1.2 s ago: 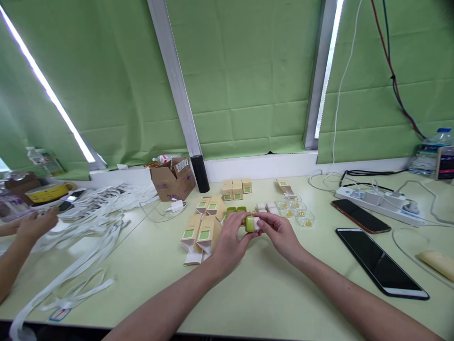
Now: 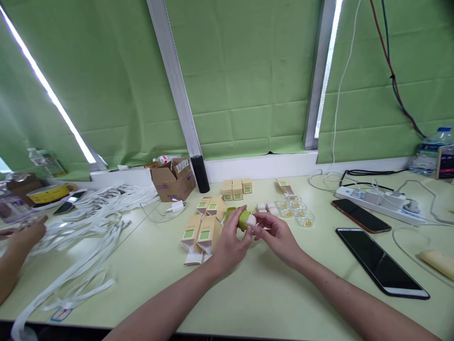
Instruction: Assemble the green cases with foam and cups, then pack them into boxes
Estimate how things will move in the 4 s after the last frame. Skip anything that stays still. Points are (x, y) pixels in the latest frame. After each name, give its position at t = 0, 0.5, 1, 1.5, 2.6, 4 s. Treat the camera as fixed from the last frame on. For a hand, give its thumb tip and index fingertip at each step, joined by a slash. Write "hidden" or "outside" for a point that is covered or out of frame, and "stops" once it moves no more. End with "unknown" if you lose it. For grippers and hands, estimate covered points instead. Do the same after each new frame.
left hand: (251, 227)/(247, 207) (256, 223)/(260, 223) (257, 224)/(259, 217) (259, 223)/(257, 217) (256, 224)/(255, 221) (241, 215)/(256, 219)

